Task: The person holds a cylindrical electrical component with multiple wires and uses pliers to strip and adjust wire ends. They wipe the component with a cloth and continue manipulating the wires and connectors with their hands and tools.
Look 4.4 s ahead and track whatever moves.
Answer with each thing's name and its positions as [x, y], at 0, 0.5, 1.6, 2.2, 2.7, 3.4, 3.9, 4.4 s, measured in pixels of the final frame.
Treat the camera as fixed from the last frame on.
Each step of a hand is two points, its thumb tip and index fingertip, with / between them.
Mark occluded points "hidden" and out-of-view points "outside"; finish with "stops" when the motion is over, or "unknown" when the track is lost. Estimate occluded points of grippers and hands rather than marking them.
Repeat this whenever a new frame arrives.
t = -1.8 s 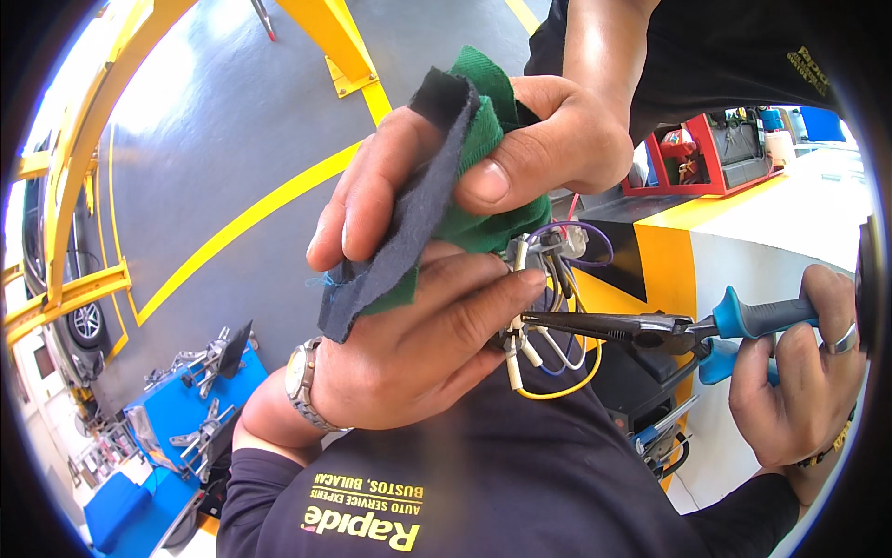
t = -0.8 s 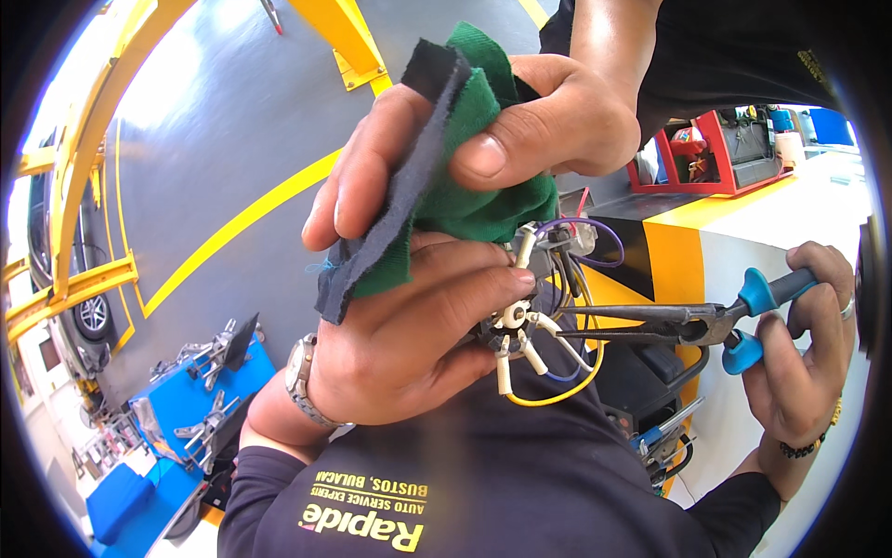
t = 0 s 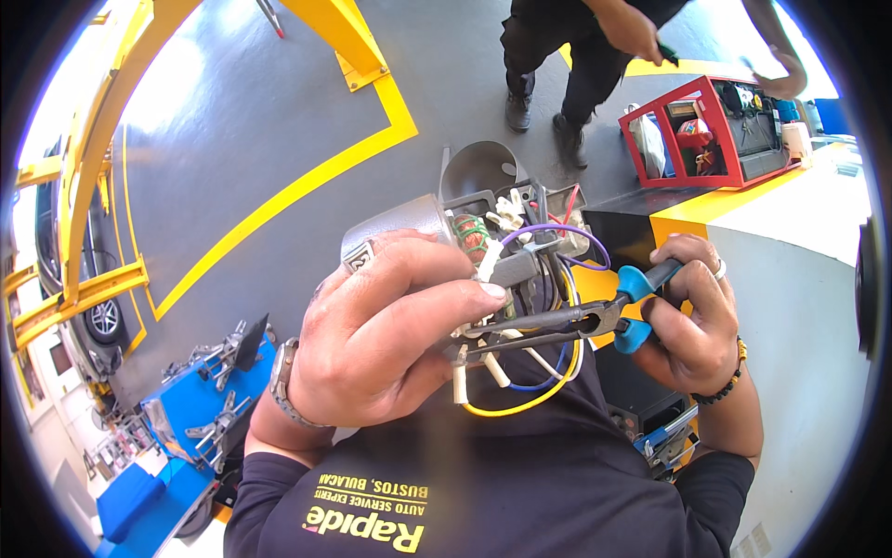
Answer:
gray cylindrical motor with wired switch: [491, 259] [474, 256] [463, 259] [462, 256] [464, 253] [474, 256] [471, 258] [464, 251]
blue-handled needle-nose pliers: [613, 315] [595, 308] [597, 332] [599, 328] [591, 326] [692, 338] [689, 308] [623, 293]
left hand: [474, 344]/[488, 295] [476, 353]/[474, 302] [459, 354]/[480, 320] [477, 357]/[476, 328] [479, 354]/[477, 321] [480, 363]/[477, 310] [489, 379]/[469, 288] [483, 378]/[465, 285]
right hand: [624, 329]/[653, 312] [614, 298]/[584, 295] [618, 320]/[540, 336] [606, 323]/[541, 338] [607, 321]/[568, 306] [696, 390]/[664, 349] [655, 346]/[672, 326] [633, 300]/[670, 302]

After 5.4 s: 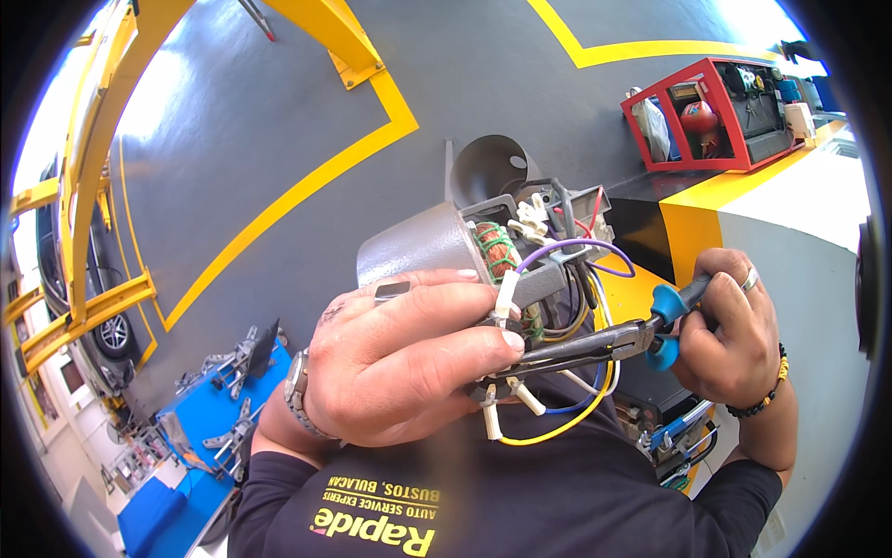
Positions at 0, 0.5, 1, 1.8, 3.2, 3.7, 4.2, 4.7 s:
blue-handled needle-nose pliers: [647, 333] [646, 349] [651, 319] [618, 318] [615, 321] [623, 340] [639, 343] [633, 350]
right hand: [682, 345]/[700, 331] [685, 371]/[700, 355] [669, 318]/[685, 315] [628, 302]/[594, 290] [640, 288]/[578, 302] [648, 328]/[592, 320] [659, 329]/[613, 313] [653, 345]/[605, 324]

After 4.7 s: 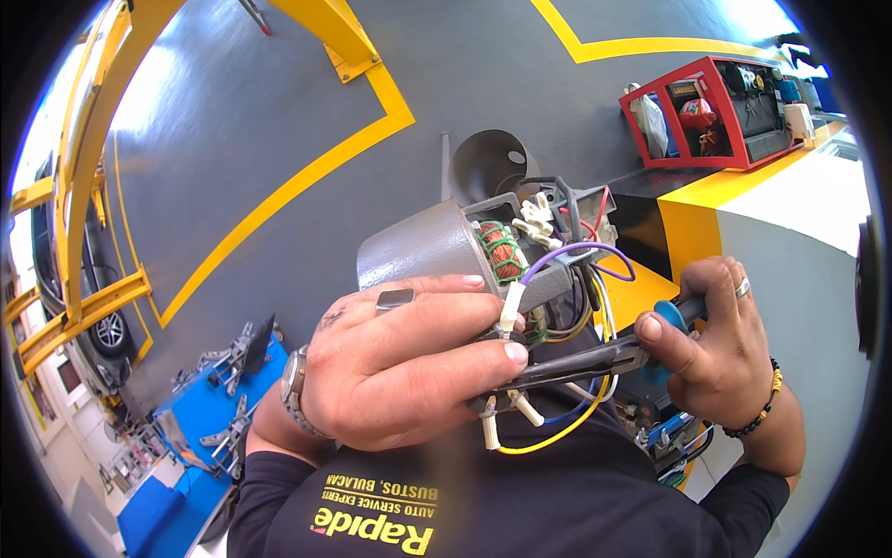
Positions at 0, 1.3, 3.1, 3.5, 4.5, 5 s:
blue-handled needle-nose pliers: [636, 350] [621, 356] [616, 311] [626, 318] [680, 283] [660, 319]
left hand: [492, 375]/[515, 341] [479, 372]/[507, 342] [503, 380]/[510, 360] [503, 371]/[506, 353] [499, 374]/[513, 350] [458, 358]/[507, 338]
right hand: [654, 345]/[609, 325] [647, 346]/[596, 329] [647, 269]/[593, 293] [656, 282]/[611, 286] [699, 291]/[666, 240] [677, 347]/[664, 290]

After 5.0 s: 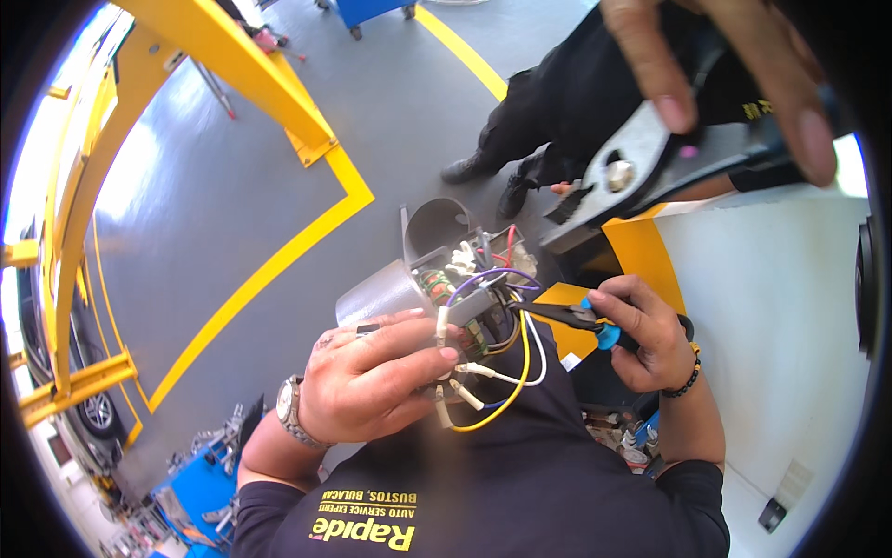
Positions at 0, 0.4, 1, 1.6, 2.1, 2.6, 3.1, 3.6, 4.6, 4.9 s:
blue-handled needle-nose pliers: [588, 319] [706, 358] [678, 464] stops
left hand: [425, 380]/[452, 350] [437, 370]/[433, 335] [409, 342]/[392, 288] [409, 340]/[393, 288] [404, 339]/[384, 287] [402, 341]/[381, 284] [399, 338]/[380, 284] [409, 341]/[392, 289] stops
right hand: [621, 343]/[587, 295] [678, 378]/[690, 348] [658, 463]/[658, 469] [653, 445]/[663, 446] [639, 430]/[650, 423] [634, 420]/[642, 413] [619, 422]/[641, 418] [625, 420]/[639, 423] [611, 434]/[632, 433] [612, 435]/[628, 436]

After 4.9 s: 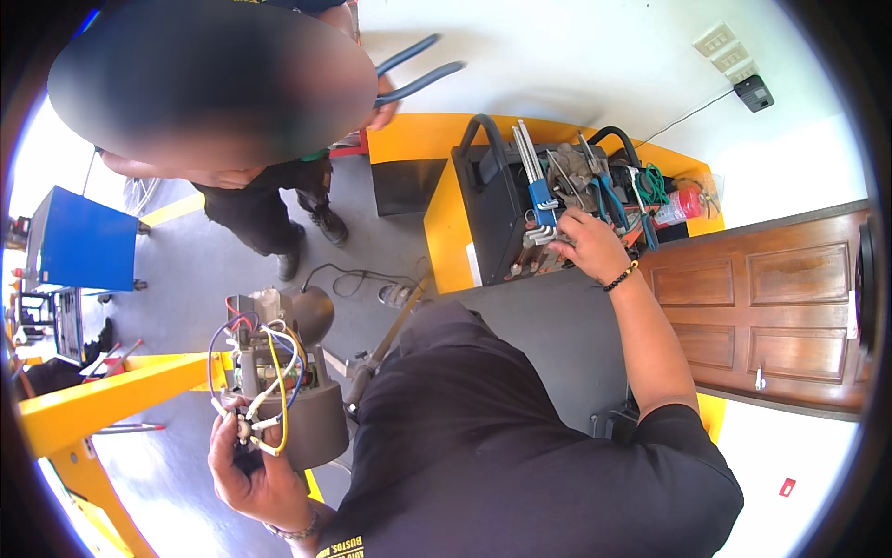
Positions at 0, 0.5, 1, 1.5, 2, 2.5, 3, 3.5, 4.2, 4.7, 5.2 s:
gray cylindrical motor with wired switch: [273, 386] [273, 391] [251, 391] [244, 391] [243, 390] [238, 394] stops
thin silver hex key: hidden [560, 233] [408, 337] [252, 398] [248, 375] [271, 392] [270, 381] [246, 374] [315, 409] [280, 363] [291, 392]
left hand: [270, 425]/[228, 416] [275, 424]/[232, 417] [298, 425]/[252, 411] [300, 429]/[252, 404] [303, 411]/[259, 403] [299, 420]/[254, 404] [298, 421]/[256, 406] [297, 421]/[255, 405] [285, 422]/[247, 402] [297, 419]/[256, 402] [298, 416]/[253, 405]
right hand: [553, 248]/[563, 231] [561, 256]/[570, 249] [479, 365]/[426, 343] [265, 394]/[248, 398] [249, 385]/[244, 386] [271, 404]/[245, 410] [280, 411]/[256, 406] [253, 412]/[253, 394] [292, 400]/[257, 409] [282, 377]/[249, 387] [283, 416]/[259, 407]

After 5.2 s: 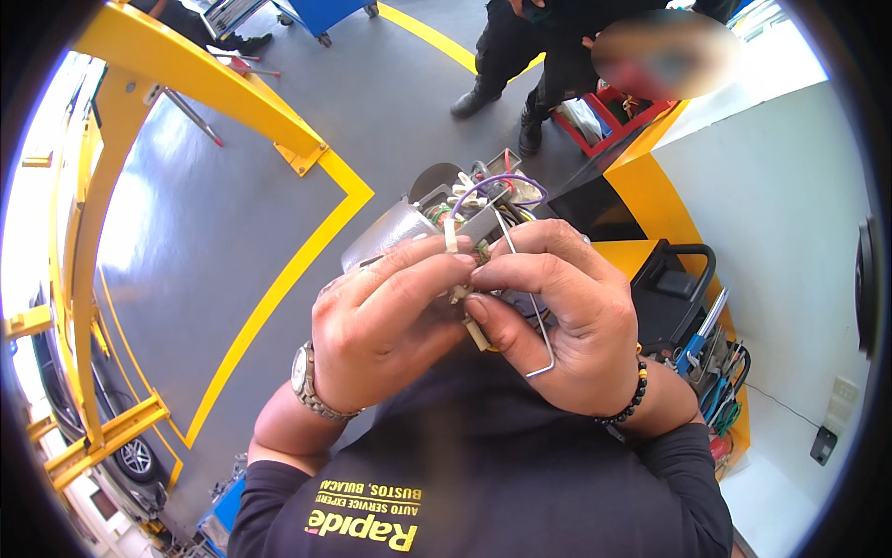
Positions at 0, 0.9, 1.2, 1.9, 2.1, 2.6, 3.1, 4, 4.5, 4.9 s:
gray cylindrical motor with wired switch: [439, 229] [434, 226] [433, 226] [439, 229] [438, 229] [439, 231] [449, 232] [441, 258] [373, 247] [354, 240]
thin silver hex key: [531, 300] [528, 282] [535, 284] [532, 289] [526, 285] [540, 299] [572, 318] [710, 354] [694, 321] [702, 317]
left hand: [463, 304]/[462, 259] [462, 311]/[467, 242] [465, 314]/[474, 243] [470, 321]/[483, 254] [470, 322]/[483, 255] [474, 331]/[487, 260] [457, 327]/[477, 284] [391, 284]/[363, 232] [311, 261]/[285, 219] [282, 255]/[258, 217]
right hand: [479, 300]/[482, 273] [479, 286]/[478, 264] [481, 288]/[481, 270] [481, 297]/[485, 275] [479, 296]/[484, 277] [490, 298]/[494, 280] [505, 305]/[512, 287] [703, 365]/[705, 366] [677, 337]/[678, 335] [690, 336]/[688, 333]

